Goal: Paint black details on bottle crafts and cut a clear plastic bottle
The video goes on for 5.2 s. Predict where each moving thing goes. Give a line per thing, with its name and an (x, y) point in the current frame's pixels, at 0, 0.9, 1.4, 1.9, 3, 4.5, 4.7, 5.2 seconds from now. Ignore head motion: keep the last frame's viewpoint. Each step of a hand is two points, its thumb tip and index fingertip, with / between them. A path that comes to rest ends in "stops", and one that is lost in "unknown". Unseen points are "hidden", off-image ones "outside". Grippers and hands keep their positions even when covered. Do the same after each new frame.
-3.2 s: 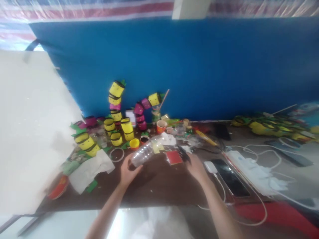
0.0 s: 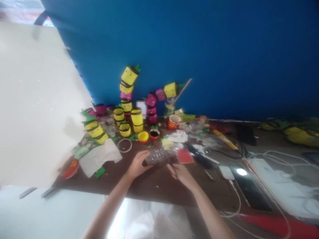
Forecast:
right hand: (167, 164)/(175, 174) (167, 163)/(175, 173) (165, 168)/(172, 176) (166, 168)/(174, 176) (169, 169)/(176, 180) (169, 167)/(177, 179) (168, 166)/(176, 178) (168, 170)/(178, 182)

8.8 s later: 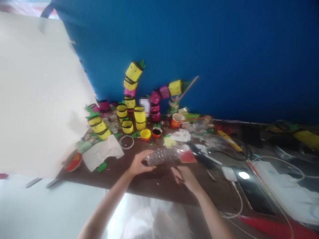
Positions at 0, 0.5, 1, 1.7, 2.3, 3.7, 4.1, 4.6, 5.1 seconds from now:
clear plastic bottle: (161, 156) (161, 155) (161, 156) (161, 155) (162, 155) (161, 153) (162, 153) (157, 148) (157, 151)
black-handled scissors: (176, 169) (174, 167) (176, 167) (177, 167) (175, 167) (179, 168) (182, 166) (171, 163) (172, 163)
left hand: (154, 168)/(153, 152) (154, 167)/(152, 151) (154, 168)/(153, 153) (153, 168)/(152, 152) (153, 167)/(153, 153) (149, 165)/(154, 159) (151, 166)/(156, 161) (147, 157)/(145, 143) (151, 158)/(149, 149)
right hand: (170, 167)/(177, 180) (169, 168)/(179, 180) (170, 166)/(179, 180) (171, 166)/(175, 178) (170, 167)/(179, 180) (174, 170)/(185, 182) (174, 167)/(184, 179) (167, 167)/(175, 174) (167, 166)/(175, 173)

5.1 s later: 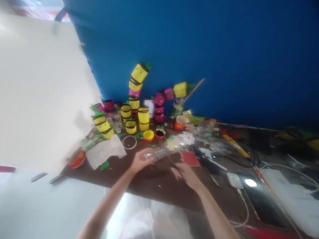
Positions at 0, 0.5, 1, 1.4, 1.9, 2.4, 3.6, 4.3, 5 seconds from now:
left hand: (153, 159)/(152, 150) (152, 161)/(150, 149) (152, 161)/(150, 149) (153, 163)/(153, 151) (152, 162)/(151, 149) (152, 163)/(151, 150) (152, 163)/(151, 150) (152, 162)/(150, 150) (154, 166)/(153, 152)
right hand: (169, 168)/(177, 176) (169, 170)/(178, 178) (171, 172)/(177, 179) (171, 170)/(181, 178) (171, 171)/(181, 178) (170, 166)/(182, 174) stops

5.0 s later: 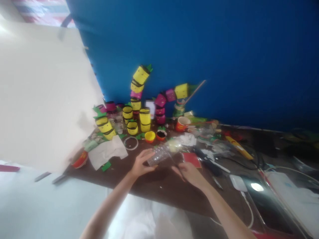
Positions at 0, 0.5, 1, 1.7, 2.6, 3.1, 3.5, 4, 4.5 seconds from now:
clear plastic bottle: (160, 155) (161, 154) (162, 159) (143, 148) (145, 149) (146, 149) (149, 150) (151, 149) (162, 152)
black-handled scissors: (176, 165) (180, 168) (178, 169) (178, 154) (259, 137) (226, 151) (199, 162) (174, 149) (174, 161)
clear plastic bottle top section: hidden hidden hidden (172, 145) (239, 128) (222, 128) (208, 129) stops
left hand: (155, 167)/(154, 153) (153, 165)/(155, 155) (155, 168)/(157, 157) (142, 154)/(139, 141) (142, 154)/(144, 142) (144, 154)/(145, 142) (146, 156)/(147, 143) (150, 155)/(150, 143) (162, 160)/(159, 147)
right hand: (171, 167)/(182, 176) (176, 171)/(187, 180) (175, 171)/(184, 182) (177, 154)/(177, 144) (238, 127)/(256, 133) unknown

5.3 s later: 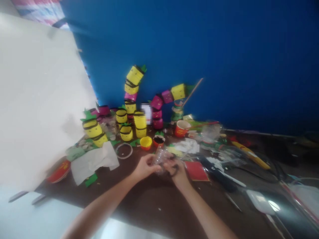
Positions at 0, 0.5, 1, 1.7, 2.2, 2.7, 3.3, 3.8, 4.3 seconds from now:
clear plastic bottle: (160, 159) (158, 155) (157, 155) (158, 156) (154, 155) (156, 168) (148, 154) (136, 154) hidden
black-handled scissors: (172, 169) (169, 169) (169, 168) (172, 161) (175, 162) (168, 171) (172, 162) (166, 163) (169, 160)
left hand: (162, 168)/(160, 159) (159, 166)/(156, 156) (160, 162)/(158, 156) (154, 158)/(155, 153) (143, 149)/(146, 144) (153, 157)/(153, 156) (140, 143)/(144, 145) (130, 141)/(137, 145) unknown
right hand: (162, 163)/(161, 159) (159, 166)/(158, 159) (159, 163)/(160, 164) (166, 158)/(166, 159) (178, 163)/(181, 168) (171, 171)/(173, 177) (178, 164)/(180, 171) (165, 165)/(172, 173) (167, 164)/(172, 170)

